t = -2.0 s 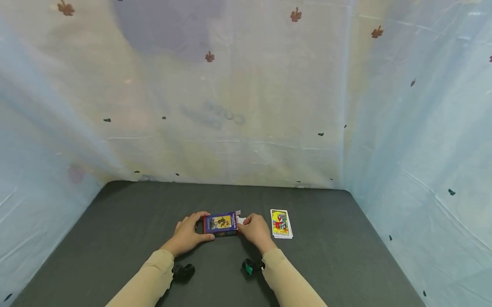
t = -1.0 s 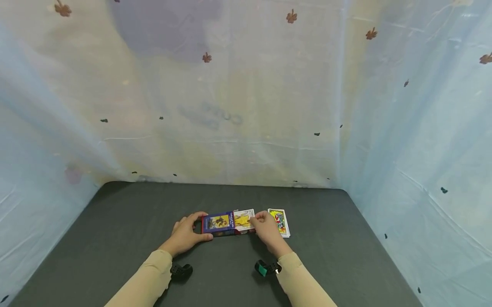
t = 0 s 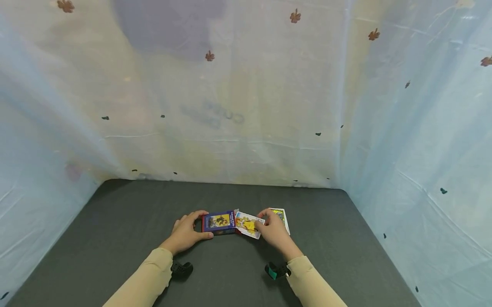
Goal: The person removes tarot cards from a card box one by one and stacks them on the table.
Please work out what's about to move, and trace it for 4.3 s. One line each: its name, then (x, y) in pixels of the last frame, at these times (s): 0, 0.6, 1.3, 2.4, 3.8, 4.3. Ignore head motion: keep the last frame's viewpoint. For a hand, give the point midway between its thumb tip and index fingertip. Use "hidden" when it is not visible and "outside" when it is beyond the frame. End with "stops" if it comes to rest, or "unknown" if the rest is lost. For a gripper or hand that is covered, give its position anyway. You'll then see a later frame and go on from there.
tarot card with yellow-robed figure: (250, 225) (248, 227) (275, 215) (282, 218) (279, 219) (278, 221)
right hand: (253, 221) (251, 226) (280, 221) (287, 227) stops

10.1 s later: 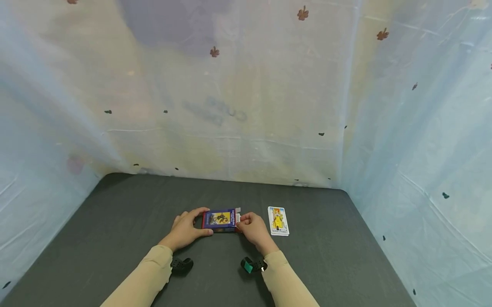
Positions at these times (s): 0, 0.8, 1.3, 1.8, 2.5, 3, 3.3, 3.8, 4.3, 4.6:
tarot card with figure against blue sky: (238, 218) (241, 219) (244, 219) (248, 220) (250, 220) (250, 222) (250, 223) (248, 225) (260, 217) (271, 214)
right hand: (235, 224) (244, 220) (252, 217) (257, 216) (256, 216) (255, 218) (254, 220) (250, 226) (265, 222) (274, 220)

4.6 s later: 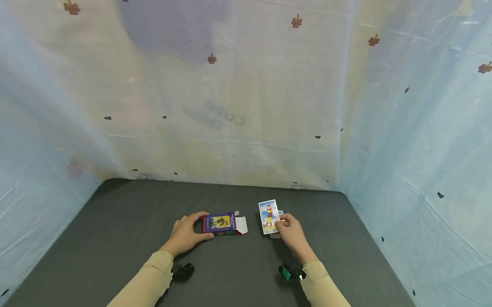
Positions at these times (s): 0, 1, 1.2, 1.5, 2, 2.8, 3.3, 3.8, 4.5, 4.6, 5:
tarot card with figure against blue sky: (270, 217) (279, 219) (278, 220) (279, 220) (278, 221) (276, 220) stops
right hand: (273, 222) (282, 224) stops

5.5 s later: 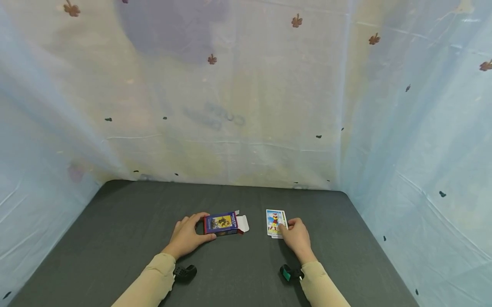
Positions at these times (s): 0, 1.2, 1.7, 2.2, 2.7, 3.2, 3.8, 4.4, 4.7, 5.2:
tarot card with orange wheel: hidden hidden hidden hidden hidden hidden hidden (239, 220) (245, 219) (259, 227)
right hand: (282, 226) (256, 225) (251, 225) (249, 222) (242, 224) (237, 226) (234, 230) (238, 229) (251, 224) (267, 223)

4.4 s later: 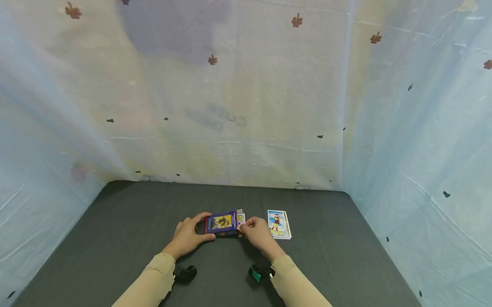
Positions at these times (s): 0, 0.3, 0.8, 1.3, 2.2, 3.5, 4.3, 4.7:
tarot card with orange wheel: (241, 220) (246, 220) (261, 227) (257, 231) (261, 235) (283, 221) (280, 223) (279, 221)
right hand: (239, 229) (252, 224) (268, 223) (264, 227) (264, 233) (286, 222) (283, 224) (281, 221)

